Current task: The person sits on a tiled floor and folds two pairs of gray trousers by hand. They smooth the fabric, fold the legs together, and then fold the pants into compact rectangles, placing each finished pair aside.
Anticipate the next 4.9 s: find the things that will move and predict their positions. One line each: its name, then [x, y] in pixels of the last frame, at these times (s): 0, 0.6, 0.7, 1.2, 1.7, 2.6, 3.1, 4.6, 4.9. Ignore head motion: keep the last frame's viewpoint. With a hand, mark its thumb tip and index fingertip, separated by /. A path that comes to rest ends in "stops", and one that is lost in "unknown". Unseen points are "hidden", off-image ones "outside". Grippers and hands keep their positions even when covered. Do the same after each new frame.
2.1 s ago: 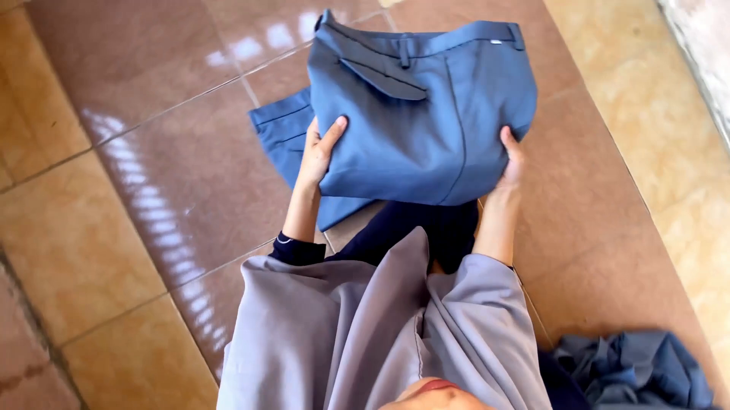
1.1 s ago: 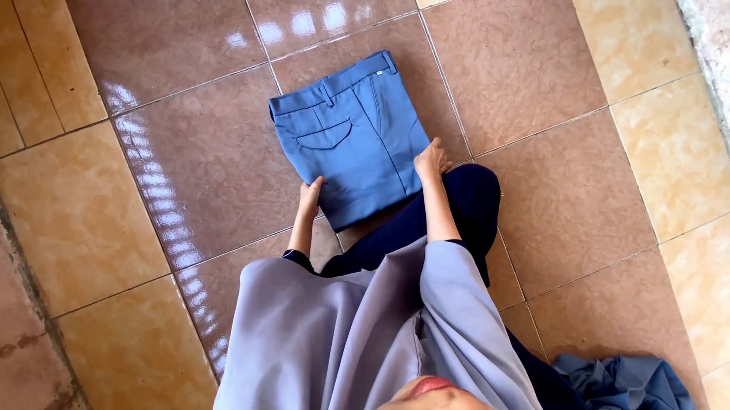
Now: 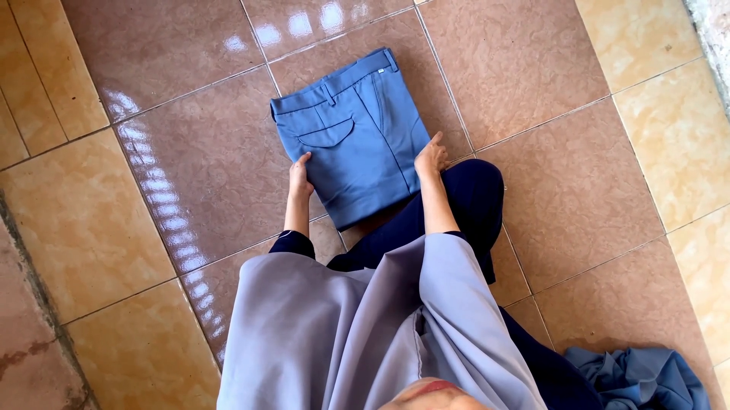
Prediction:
blue-gray trousers: [352, 139] [350, 140] [350, 140] [374, 142] stops
left hand: [311, 148]/[305, 152] [303, 145]/[299, 147] [303, 145]/[298, 146] [367, 163]/[346, 139] [383, 164]/[365, 134] [573, 228]/[589, 189] [627, 345]/[662, 318] outside outside
right hand: [428, 156]/[443, 133] [400, 155]/[402, 133] [399, 153]/[403, 131] [378, 165]/[377, 136] [384, 157]/[392, 127] [612, 254]/[656, 252] [667, 396]/outside outside outside

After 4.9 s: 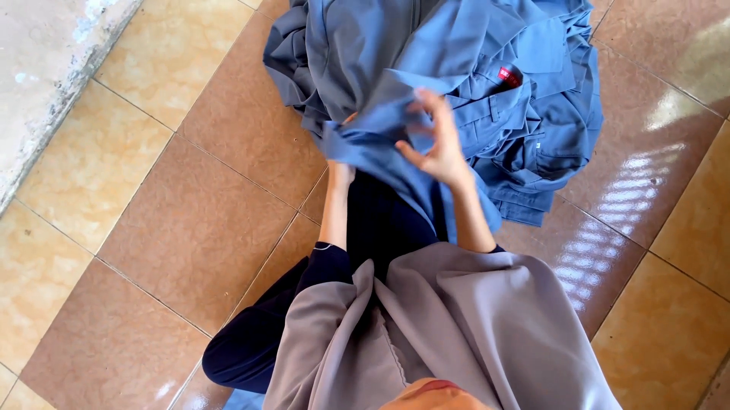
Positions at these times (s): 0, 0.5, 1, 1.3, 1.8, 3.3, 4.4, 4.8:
blue-gray trousers: [382, 108] [353, 153] [317, 117] [235, 131] [164, 231] [216, 231] [235, 242] [233, 236]
left hand: [378, 147]/[371, 131] [339, 136]/[324, 115] [249, 164]/[224, 144] [239, 164]/[209, 150] [181, 263]/[153, 268] [269, 212]/[261, 223] [233, 241]/[254, 251] [218, 245]/[219, 247]
right hand: [398, 143]/[420, 91] [391, 138]/[388, 145] [369, 121]/[388, 131] [300, 113]/[315, 130] [209, 207]/[207, 196] [265, 193]/[260, 183] [263, 193]/[271, 177] [279, 166]/[281, 162]

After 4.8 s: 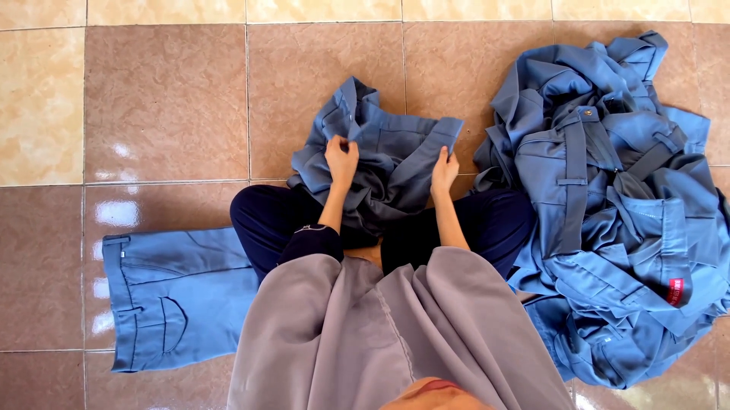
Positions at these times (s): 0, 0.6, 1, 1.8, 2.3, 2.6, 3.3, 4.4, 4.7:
blue-gray trousers: [376, 154] [364, 142] [356, 151] [340, 109] [361, 73] [358, 89] [338, 111] [338, 124] [338, 124]
left hand: [349, 142]/[348, 144] [356, 79]/[345, 95] [342, 79]/[337, 87] [289, 14]/outside [271, 29]/[259, 29] [297, 25]/[279, 23] [197, 20]/[192, 12] [216, 14]/[228, 2] [195, 14]/[211, 40]
right hand: [445, 146]/[446, 143] [383, 94]/[381, 82] [351, 119]/[350, 94] [319, 175]/[342, 147] [406, 123]/[418, 103] [320, 187]/[354, 148] [420, 172]/[420, 165] [367, 162]/[370, 138] [395, 166]/[393, 156]

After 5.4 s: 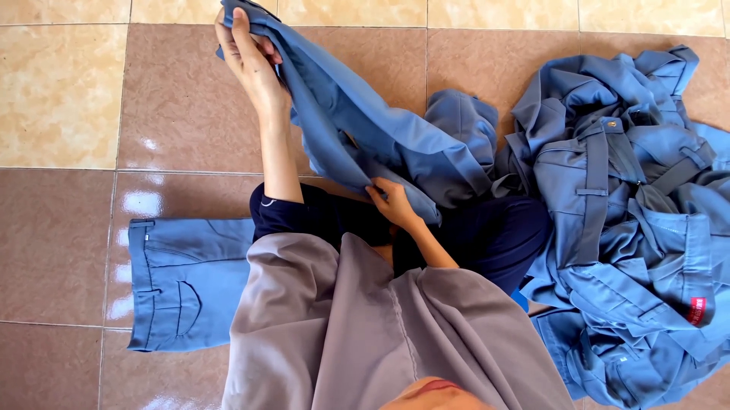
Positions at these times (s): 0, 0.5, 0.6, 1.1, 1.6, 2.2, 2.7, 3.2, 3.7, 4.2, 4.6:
blue-gray trousers: [365, 125] [363, 127] [362, 126] [404, 79] [397, 122] [397, 124] [399, 113] [356, 103] [356, 99] [343, 107] [336, 103]
left hand: [235, 19]/[250, 21] [246, 23]/[251, 9] [241, 24]/[249, 15] [238, 65]/[237, 77] [384, 175]/[381, 170] [373, 171]/[374, 162] [367, 119]/[365, 122] [292, 74]/[288, 81] [279, 55]/[278, 58] [276, 53]/[275, 56] [273, 44]/[277, 47]
right hand: [368, 187]/[368, 189] [396, 153]/[400, 152] [404, 145]/[406, 144] [512, 112]/[522, 101] [430, 168]/[425, 165] [433, 168]/[426, 163] [430, 150]/[432, 146] [446, 144]/[447, 138] [492, 111]/[490, 108] [436, 151]/[442, 149] [385, 181]/[400, 166]

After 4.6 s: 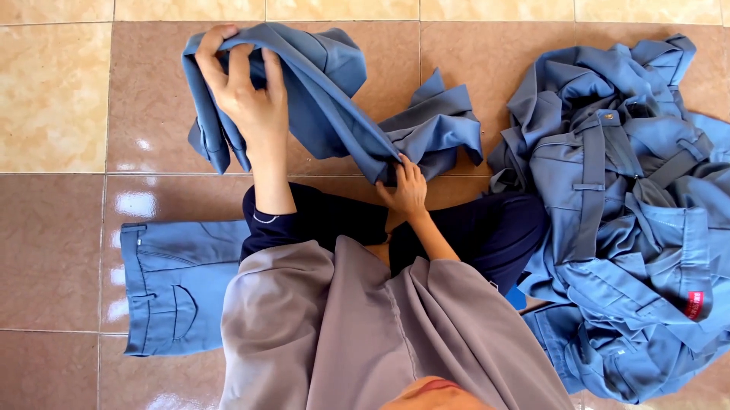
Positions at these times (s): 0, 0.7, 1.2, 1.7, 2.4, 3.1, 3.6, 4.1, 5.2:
blue-gray trousers: [325, 102] [318, 115] [336, 131] [372, 66] [356, 115] [307, 116] [298, 115] stops
left hand: [253, 44]/[258, 47] [218, 43]/[218, 41] [198, 59]/[183, 53] [206, 26]/[165, 14] [300, 157]/[281, 135] [271, 154]/[247, 137] [339, 161]/[324, 131] [333, 157]/[314, 127] [327, 148]/[305, 122]
right hand: [379, 179]/[394, 163] [425, 163]/[434, 160] [474, 164]/[491, 155] [575, 48]/[577, 37] [447, 166]/[444, 161] [443, 169]/[442, 144] [444, 154]/[447, 149] [454, 155]/[474, 147] [489, 134]/[495, 131]

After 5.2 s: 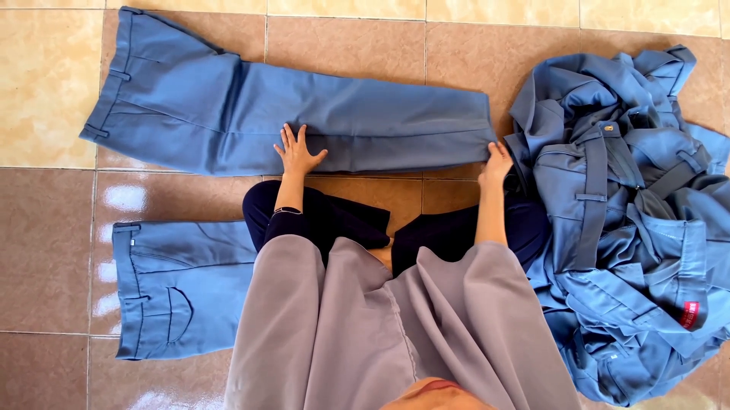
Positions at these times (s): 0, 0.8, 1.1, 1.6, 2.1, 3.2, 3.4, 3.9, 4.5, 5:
blue-gray trousers: [297, 117] [309, 109] [310, 109] [321, 115] [298, 117] [291, 117] [292, 118] [297, 119] [337, 125] [427, 128]
left hand: [327, 152]/[304, 124] [337, 162]/[321, 133] [340, 165]/[323, 133] [343, 142]/[335, 137] [348, 152]/[344, 144] [298, 151]/[291, 148] [295, 145]/[289, 141] [304, 154]/[294, 145] [325, 151]/[308, 135] [330, 155]/[324, 145]
right hand: [491, 142]/[496, 139] [421, 154]/[423, 137] [433, 160]/[434, 141] [437, 160]/[448, 140] [345, 169]/[344, 161] [407, 158]/[413, 153] [407, 163]/[414, 153] [418, 148]/[424, 140] [465, 140]/[477, 145] [511, 120]/[520, 112]

